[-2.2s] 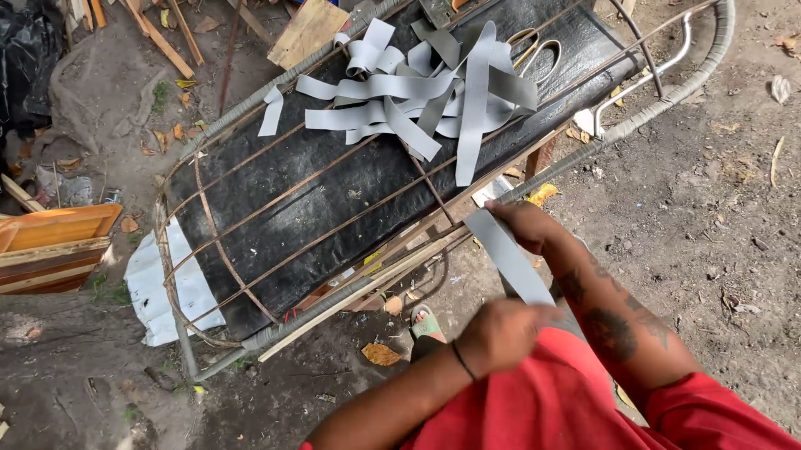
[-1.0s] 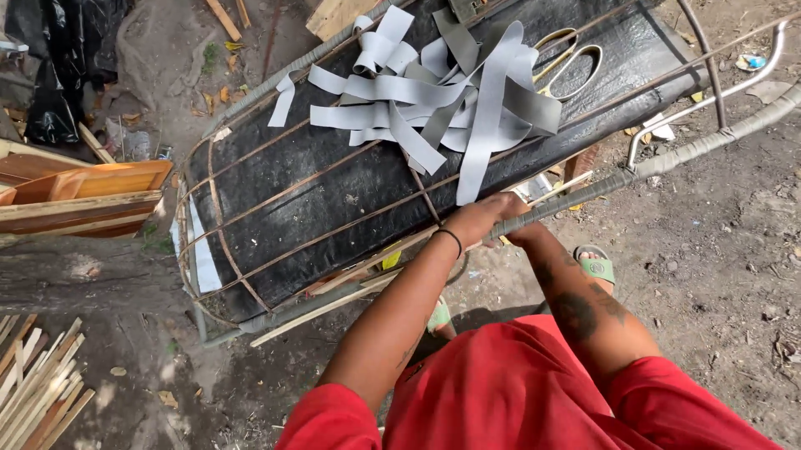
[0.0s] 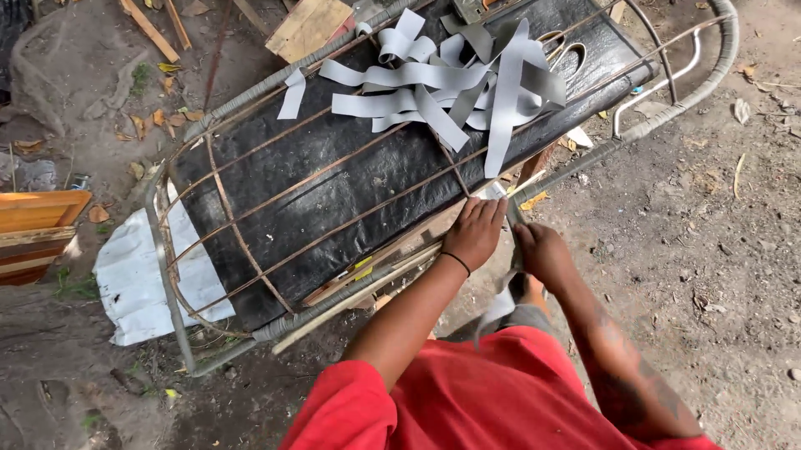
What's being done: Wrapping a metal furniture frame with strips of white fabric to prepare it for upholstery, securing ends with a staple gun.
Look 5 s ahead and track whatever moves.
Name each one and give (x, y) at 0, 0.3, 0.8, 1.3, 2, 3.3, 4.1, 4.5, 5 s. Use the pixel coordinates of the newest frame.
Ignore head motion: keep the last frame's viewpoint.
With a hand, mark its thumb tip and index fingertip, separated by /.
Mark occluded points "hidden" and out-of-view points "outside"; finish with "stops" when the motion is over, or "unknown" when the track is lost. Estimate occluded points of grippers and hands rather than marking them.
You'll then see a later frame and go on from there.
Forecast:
long grey-white fabric strip: (514, 256) (513, 237) (511, 208) (546, 315) (497, 254) (484, 208) (523, 208) (634, 263) (498, 228)
left hand: (495, 222)/(507, 199) (515, 217)/(504, 203) (516, 194)/(511, 203) (544, 395)/(576, 407) (492, 216)/(473, 213) (488, 222)/(496, 215) (484, 225)/(496, 207) stops
right hand: (515, 224)/(517, 239) (488, 222)/(484, 227) (496, 195)/(498, 195) (509, 201)/(505, 213) (493, 224)/(501, 238) (471, 192)/(477, 198) (521, 208)/(532, 209) (727, 286)/(748, 286) (492, 198)/(497, 227)

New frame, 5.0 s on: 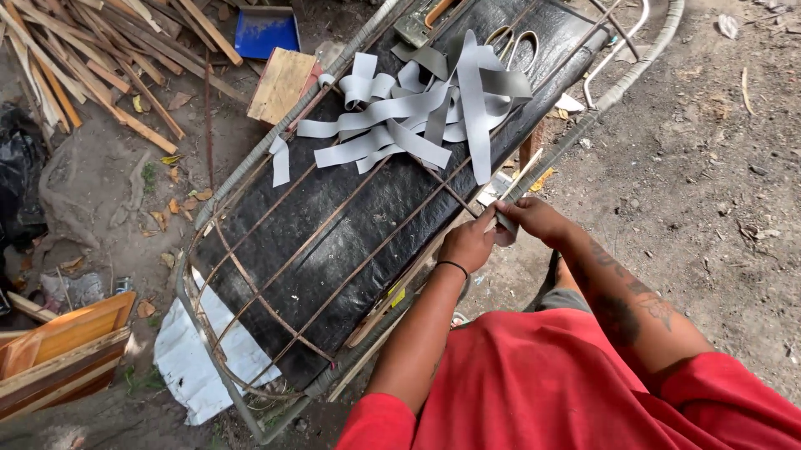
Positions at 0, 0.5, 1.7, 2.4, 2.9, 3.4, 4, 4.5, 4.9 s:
long grey-white fabric strip: (504, 228) (494, 258) (539, 236) (507, 253) (469, 207) (492, 213) (497, 241) (506, 244) (475, 217)
left hand: (490, 231)/(494, 204) (487, 225)/(467, 222) (489, 222)/(490, 219) (485, 229)/(488, 229) (485, 207)/(483, 230) (489, 227)/(487, 217) (489, 239)/(489, 227) (487, 233)/(486, 223) (472, 209)/(479, 224)
right hand: (490, 201)/(503, 226) (490, 228)/(501, 239) (559, 276)/(544, 292) (501, 239)/(510, 261) (475, 211)/(468, 216) (481, 196)/(481, 196) (540, 209)/(541, 207) (507, 245)/(506, 263) (464, 219)/(458, 220)

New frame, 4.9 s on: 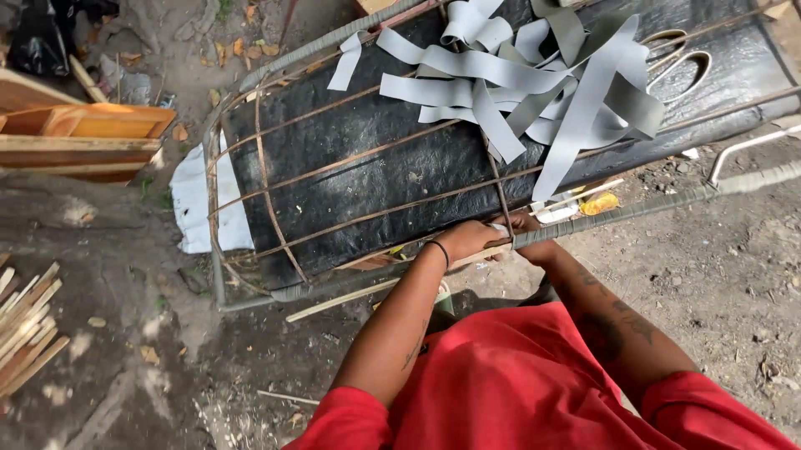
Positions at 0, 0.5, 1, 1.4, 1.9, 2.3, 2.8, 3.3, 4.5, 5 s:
long grey-white fabric strip: (503, 235) (491, 238) (513, 240) (568, 331) (507, 267) (514, 270) (499, 272) (501, 265) (495, 240) (498, 272)
thin pale wooden stick: (376, 289) (376, 289) (376, 289) (376, 289) (386, 279) (399, 310) (390, 290) (371, 298) stops
left hand: (504, 231)/(503, 246) (485, 225)/(480, 243) (519, 260)/(524, 260) (519, 345)/(542, 318) (410, 258)/(415, 261) (418, 282)/(414, 262) (416, 263)/(412, 257) (466, 238)/(462, 237) (494, 227)/(479, 244) (489, 231)/(481, 254)
right hand: (492, 228)/(486, 225) (507, 259)/(504, 264) (511, 234)/(492, 255) (491, 240)/(497, 253) (493, 250)/(504, 251) (500, 245)/(509, 255) (497, 251)/(503, 260) (499, 248)/(501, 256) (491, 241)/(489, 236) (494, 273)/(486, 268)

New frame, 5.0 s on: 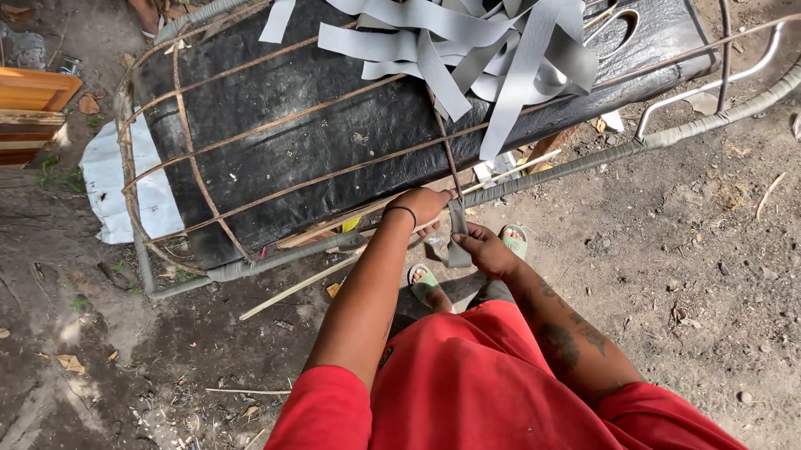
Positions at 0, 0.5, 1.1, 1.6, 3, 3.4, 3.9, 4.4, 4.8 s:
long grey-white fabric strip: (458, 238) (477, 247) (449, 191) (455, 189) (452, 241) (441, 224) (443, 225) (451, 229) (452, 219)
metal staple gun with orange grip: hidden hidden hidden hidden hidden hidden outside (449, 178) (449, 320)
left hand: (450, 191)/(442, 217) (450, 188)/(437, 214) (446, 188)/(441, 212) (447, 195)/(431, 212) (430, 206)/(420, 215) (475, 73)/(475, 77) outside (453, 173)/(426, 154) (461, 336)/(427, 342)
right hand: (454, 238)/(446, 234) (475, 253)/(473, 258) (446, 185)/(448, 183) (468, 213)/(451, 237) (451, 218)/(468, 228) (429, 220)/(448, 230) (447, 222)/(445, 226) (450, 233)/(449, 233) (444, 222)/(442, 225)

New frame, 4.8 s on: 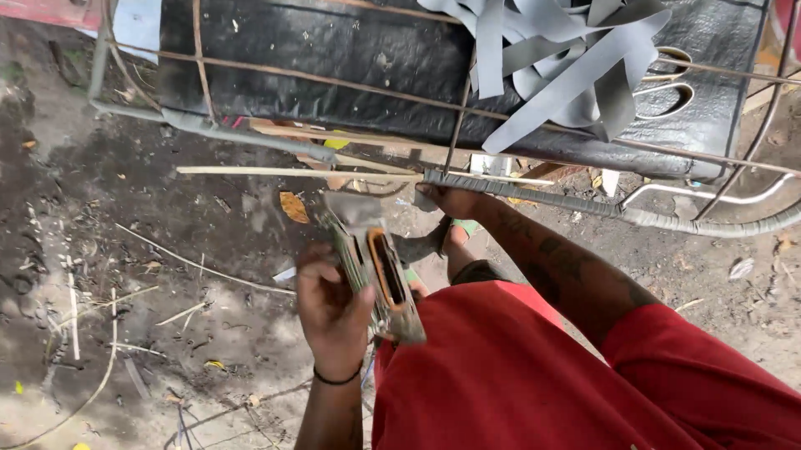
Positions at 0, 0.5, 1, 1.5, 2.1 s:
long grey-white fabric strip: (429, 188) (430, 188) (437, 176) (445, 176) hidden
metal staple gun with orange grip: (376, 269) (363, 269) (428, 209) (430, 207) (446, 160)
left hand: (378, 288)/(346, 278) (362, 263)/(363, 265) (429, 220)/(422, 206) (423, 207)/(422, 209) (450, 192)/(434, 179)
right hand: (421, 186)/(418, 189) (425, 185)/(426, 189) (435, 175)/(434, 189) (436, 200)/(440, 200) (633, 337)/(636, 345)

